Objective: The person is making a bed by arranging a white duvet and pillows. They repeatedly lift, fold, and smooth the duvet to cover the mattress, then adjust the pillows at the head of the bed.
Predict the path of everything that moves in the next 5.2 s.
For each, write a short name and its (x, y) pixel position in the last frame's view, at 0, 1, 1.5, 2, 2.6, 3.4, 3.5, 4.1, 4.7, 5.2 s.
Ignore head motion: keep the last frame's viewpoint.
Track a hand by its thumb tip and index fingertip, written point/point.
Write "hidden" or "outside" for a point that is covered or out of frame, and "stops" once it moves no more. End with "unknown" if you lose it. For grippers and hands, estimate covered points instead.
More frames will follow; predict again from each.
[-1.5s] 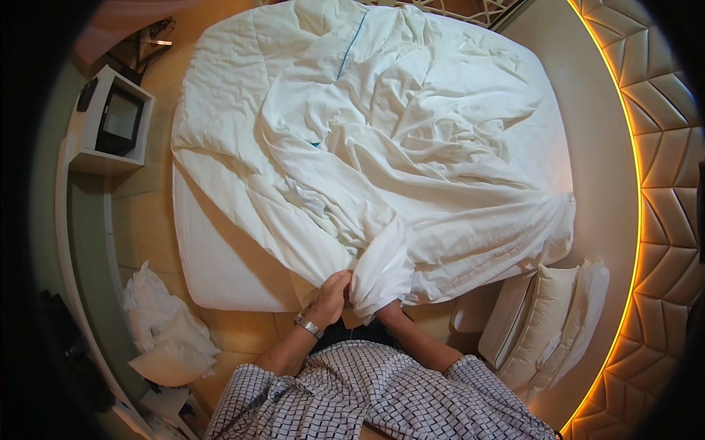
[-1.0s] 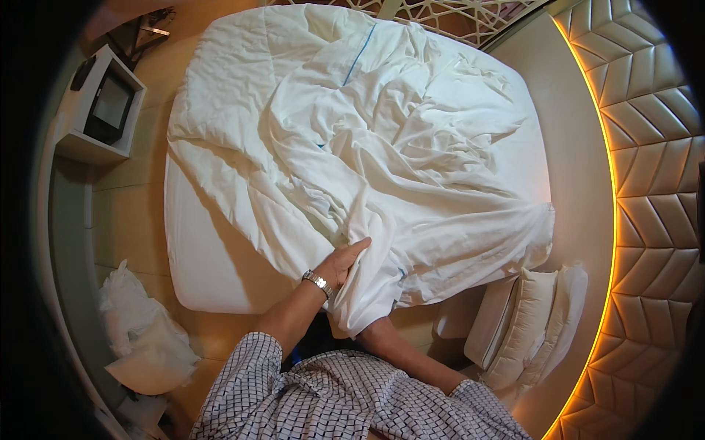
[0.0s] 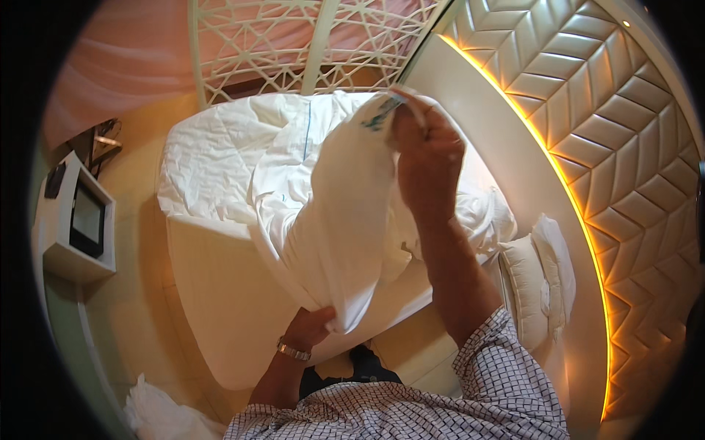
white duvet cover with blue stripe: (347, 192) (330, 189) (311, 197) (290, 177) (347, 191) (387, 216) (386, 223) (365, 261) (355, 326) (324, 320)
off-white quilted duvet: (209, 170) (169, 159) (156, 161) (145, 155) (182, 154) (223, 156) (227, 161) (211, 221) (203, 289) (195, 278)
left hand: (324, 312)/(323, 293) (315, 249)/(338, 243) (291, 287)/(301, 308) (376, 294)/(383, 297) (365, 297)/(355, 285) (241, 251)/(246, 244) (228, 250)/(233, 244) (223, 295)/(233, 298) (268, 356)/(276, 351) (244, 379)/(246, 383)
right hand: (404, 110)/(394, 92) (473, 92)/(450, 45) (417, 98)/(402, 65) (414, 131)/(396, 81) (496, 134)/(492, 103) (600, 374)/(604, 371) (587, 375)/(591, 371) (425, 433)/(428, 433) outside outside

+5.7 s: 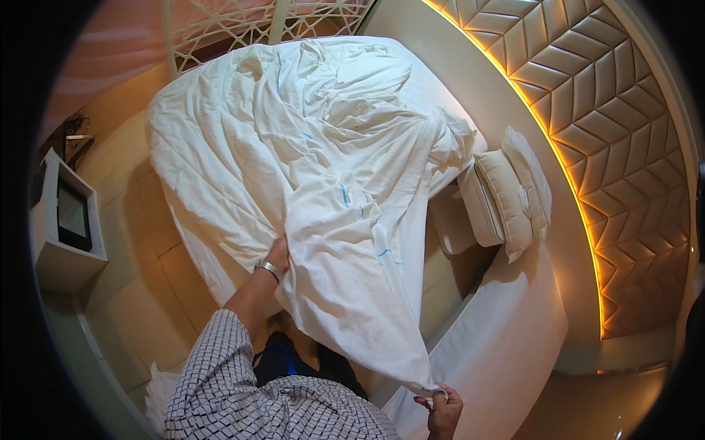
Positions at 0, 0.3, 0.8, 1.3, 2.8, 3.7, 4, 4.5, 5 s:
white duvet cover with blue stripe: (352, 192) (335, 183) (301, 179) (325, 191) (319, 167) (289, 160) (298, 171) (290, 189) (302, 169)
off-white quilted duvet: (209, 165) (190, 160) (152, 128) (151, 143) (168, 123) (158, 106) (168, 103) (166, 117) (171, 120)
left hand: (294, 227)/(305, 231) (274, 208)/(273, 186) (176, 268)/(179, 273) (293, 300)/(291, 287) (224, 199)/(241, 197) (166, 224)/(173, 224) (157, 163)/(161, 159) (151, 207)/(155, 202) (133, 252)/(139, 252)
right hand: (438, 391)/(436, 386) (418, 372)/(413, 368) (392, 354)/(385, 350) (500, 361)/(500, 343) (402, 377)/(405, 377) (348, 362)/(349, 360) (378, 337)/(376, 333) (305, 378)/(305, 374) (250, 328)/(258, 331)

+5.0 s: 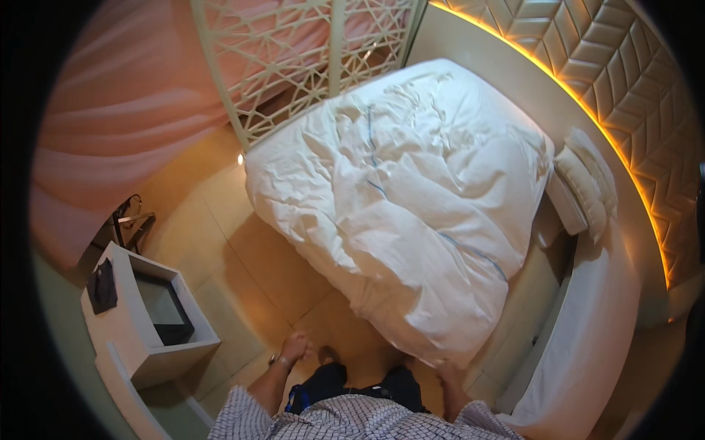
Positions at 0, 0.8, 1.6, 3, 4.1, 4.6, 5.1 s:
white duvet cover with blue stripe: (430, 209) (421, 172) (421, 172) (423, 162) (436, 155) (427, 162) (426, 160)
off-white quilted duvet: (297, 192) (293, 178) stops
left hand: (305, 339)/(308, 336) (210, 322)/(215, 324) (166, 202)/(169, 204) (296, 93)/(297, 98) (408, 90)/(405, 98) (409, 89)/(408, 99) (409, 86)/(405, 94)
right hand: (437, 360)/(442, 360) (328, 272)/(330, 270) (258, 207)/(267, 210) (338, 143)/(333, 143) (374, 119)/(374, 124) (362, 99)/(363, 101) (379, 106)/(386, 111)

